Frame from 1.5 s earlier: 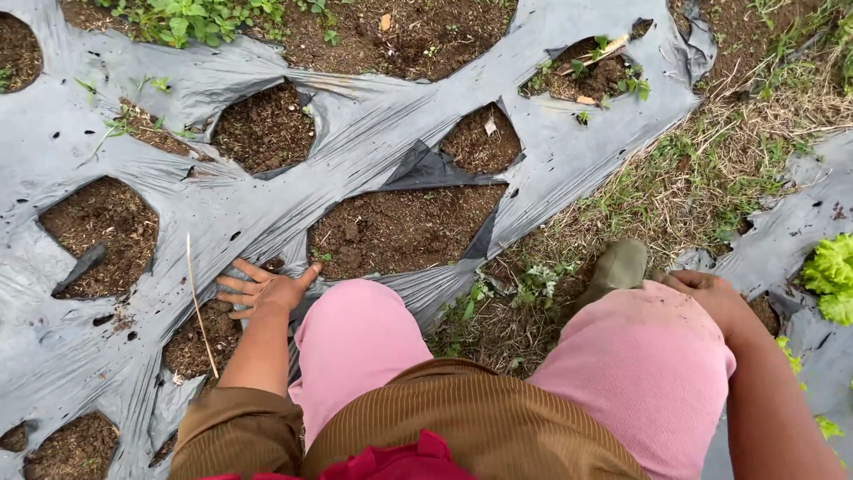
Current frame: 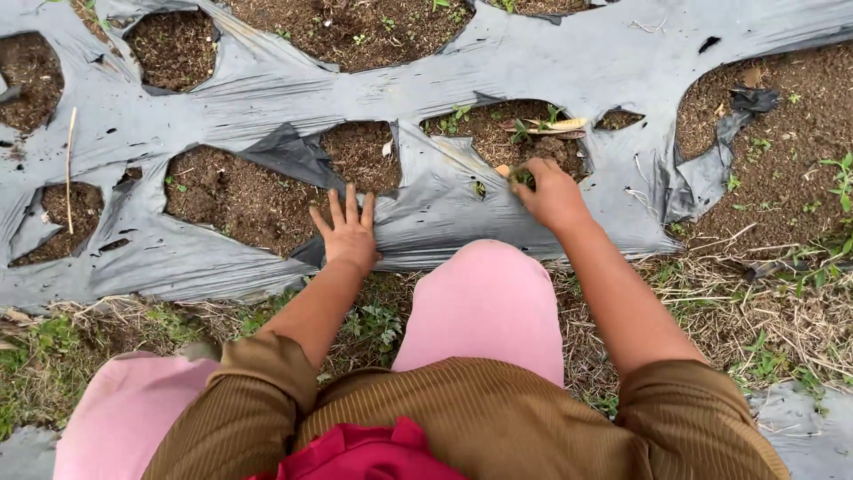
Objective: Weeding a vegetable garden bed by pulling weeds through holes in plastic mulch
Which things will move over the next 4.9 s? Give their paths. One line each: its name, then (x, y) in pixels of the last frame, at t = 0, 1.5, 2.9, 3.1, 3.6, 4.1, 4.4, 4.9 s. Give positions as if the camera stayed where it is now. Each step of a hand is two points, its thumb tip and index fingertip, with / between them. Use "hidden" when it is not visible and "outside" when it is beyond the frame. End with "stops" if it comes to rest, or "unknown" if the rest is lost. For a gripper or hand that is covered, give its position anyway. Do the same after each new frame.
pale dry plant husk: (557, 127) (535, 125) hidden hidden hidden hidden hidden hidden
small leafy weed clump: (522, 176) (540, 104) hidden hidden hidden hidden hidden hidden
bunch of small green weed seedlings: hidden hidden (456, 120) (448, 118) (513, 3) outside outside (499, 1)
left hand: (378, 248)/(369, 194) (393, 269)/(403, 220) (392, 256)/(406, 220) (399, 266)/(404, 220) (397, 265)/(386, 191) stops
right hand: (519, 182)/(522, 169) (540, 122)/(555, 113) (464, 129)/(474, 118) (449, 130)/(453, 115) (511, 11)/(524, 1) outside outside (495, 9)/outside

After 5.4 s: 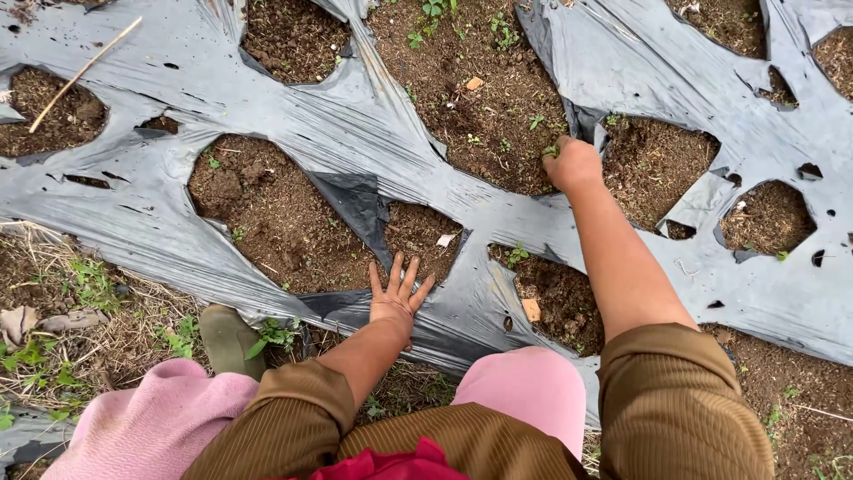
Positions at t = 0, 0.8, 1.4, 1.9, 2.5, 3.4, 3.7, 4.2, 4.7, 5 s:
bunch of small green weed seedlings: (552, 151) (511, 116) (549, 218) (529, 245) (502, 251) (604, 360) (582, 329) (691, 428) (715, 445) (677, 422)
left hand: (406, 348)/(431, 277) (406, 343)/(433, 276) (404, 322)/(435, 276) (410, 348)/(431, 277) (458, 311)/(467, 276) (526, 287)/(526, 285) (517, 306)/(515, 299) (484, 332)/(482, 326) (510, 335)/(507, 328) (549, 322)/(547, 313)
right hand: (544, 159)/(554, 149) (521, 117)/(514, 114) (534, 226)/(535, 218) (521, 253)/(523, 247) (506, 259)/(505, 251) (592, 359)/(598, 351) (573, 337)/(583, 325) (681, 423)/(694, 418) (707, 428)/(710, 428) (669, 417)/(676, 417)

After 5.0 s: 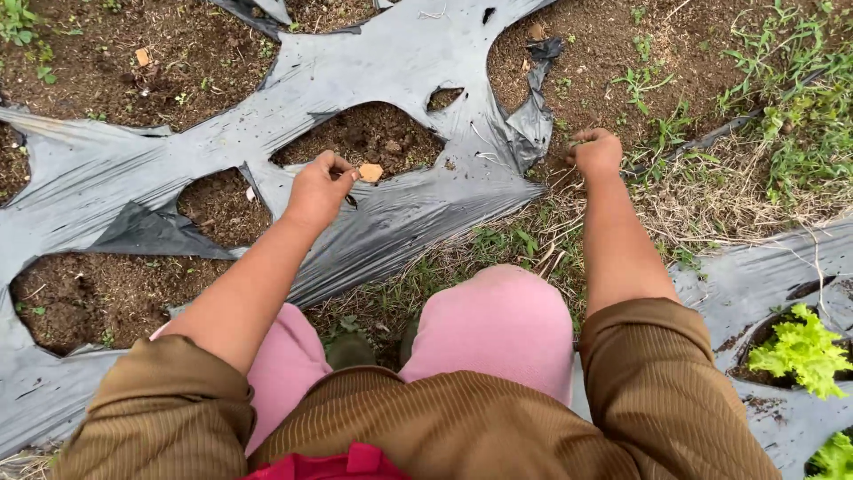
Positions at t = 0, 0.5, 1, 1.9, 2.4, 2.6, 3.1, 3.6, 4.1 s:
bunch of small green weed seedlings: (576, 147) (658, 211) (752, 219) hidden hidden hidden hidden hidden hidden
bunch of long-leaved grassy weeds: (640, 84) (640, 84) (640, 84) (640, 84) (640, 84) (640, 84) (640, 84) (667, 121) (645, 162)
left hand: (354, 180)/(350, 176) (390, 169)/(388, 168) (422, 193)/(421, 191) (556, 175)/(547, 104) (589, 164)/(585, 123) (587, 172)/(577, 138) (627, 113)/(630, 88) (636, 99)/(636, 94) (640, 78)/(634, 75)
right hand: (565, 150)/(570, 144) (640, 208)/(642, 198) (729, 224)/(733, 218) (658, 136)/(667, 149) (650, 118)/(653, 134) (648, 105)/(649, 122) (726, 95)/(708, 115) (668, 138)/(672, 117) (657, 150)/(649, 144)

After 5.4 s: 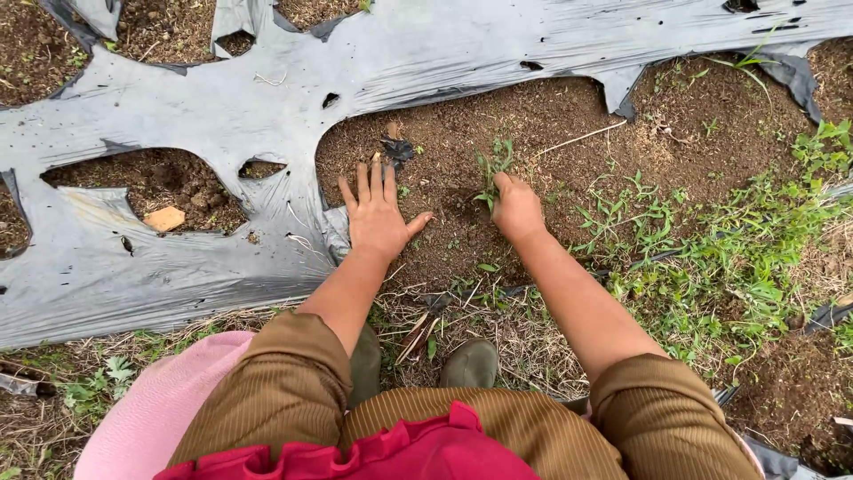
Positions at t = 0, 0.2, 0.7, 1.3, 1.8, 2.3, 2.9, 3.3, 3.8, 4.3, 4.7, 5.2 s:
bunch of long-leaved grassy weeds: (493, 177) (498, 186) (464, 167) (453, 178) (429, 153) (517, 147) (500, 143) (509, 166) (495, 198) (591, 188) (577, 186) (593, 170)
small pinch of green weed sprigs: hidden hidden hidden hidden hidden hidden (393, 138) (413, 153) (427, 173) (442, 194) (481, 212) (480, 213)
left hand: (430, 212)/(387, 167) (427, 211)/(394, 169) (423, 210)/(392, 169) (398, 188)/(394, 188) (401, 172)/(400, 169) (428, 155)/(433, 149) (394, 140)/(394, 138) (413, 159)/(418, 157) (378, 230)/(389, 226) (448, 205)/(453, 202) (486, 222)/(492, 215) (484, 222)/(488, 216)
right hand: (495, 206)/(492, 192) (503, 215)/(501, 192) (471, 171)/(469, 161) (456, 195)/(463, 178) (427, 173)/(428, 158) (503, 170)/(507, 157) (479, 159)/(501, 142) (487, 185)/(507, 168) (479, 216)/(486, 201) (571, 210)/(577, 192) (565, 193)/(566, 189) (583, 196)/(588, 180)

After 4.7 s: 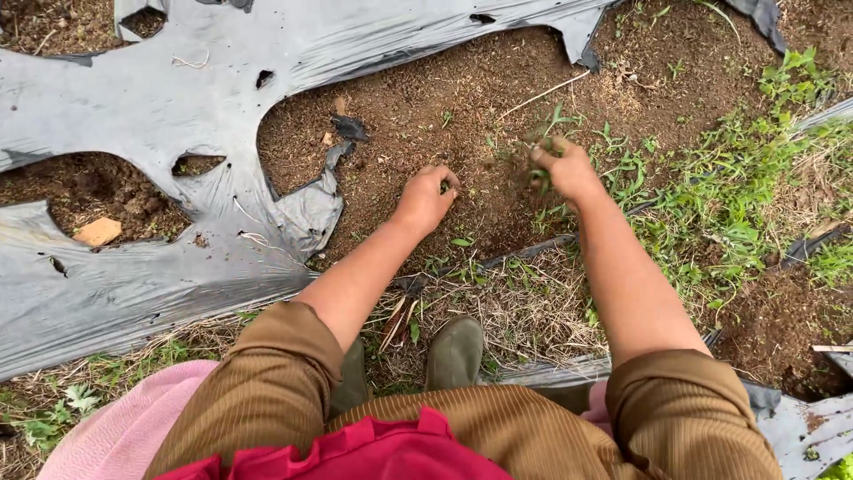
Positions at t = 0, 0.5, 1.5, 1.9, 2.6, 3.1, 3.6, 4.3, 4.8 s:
bunch of long-leaved grassy weeds: (545, 149) (561, 131) (582, 195) (617, 158) (605, 142) (634, 154) (625, 197) (605, 213) (592, 201)
right hand: (533, 157)/(534, 153) (553, 159)/(557, 143) (569, 187)/(585, 183) (611, 158)/(626, 156) (587, 162)/(621, 137) (604, 172)/(617, 164) (621, 202)/(637, 199) (582, 228)/(594, 219) (578, 201)/(581, 210)

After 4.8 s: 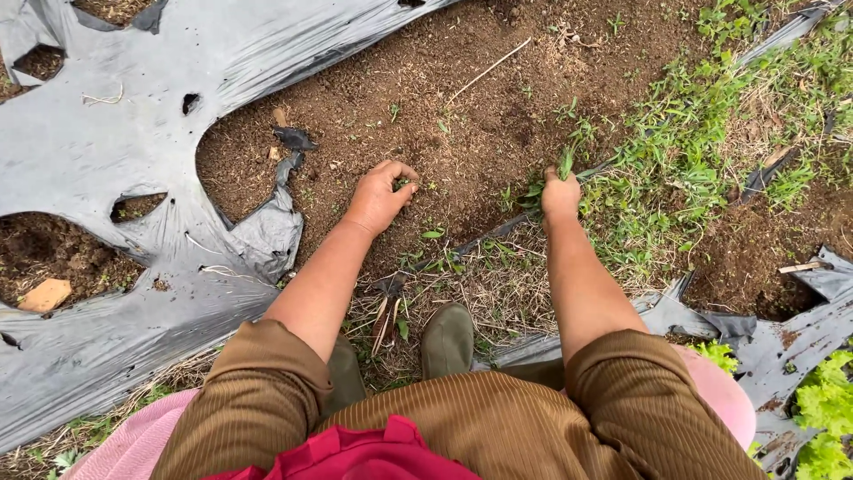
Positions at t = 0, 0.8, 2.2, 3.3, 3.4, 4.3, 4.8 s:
bunch of long-leaved grassy weeds: (557, 171) (558, 114) (518, 202) (459, 163) (437, 187) (429, 109) (442, 128)
small pinch of green weed sprigs: (400, 184) (401, 188) (401, 187) (401, 187) (400, 184) (375, 164) (361, 153)
left hand: (412, 191)/(415, 182) (408, 191)/(411, 182) (409, 191)/(412, 183) (409, 193)/(413, 184) (409, 193)/(412, 184) (374, 158)/(376, 150) (370, 156)/(372, 145)
right hand: (543, 173)/(548, 181) (548, 123)/(564, 122) (520, 214)/(514, 213) (461, 189)/(463, 164) (443, 210)/(441, 187) (426, 135)/(431, 108) (436, 153)/(446, 129)

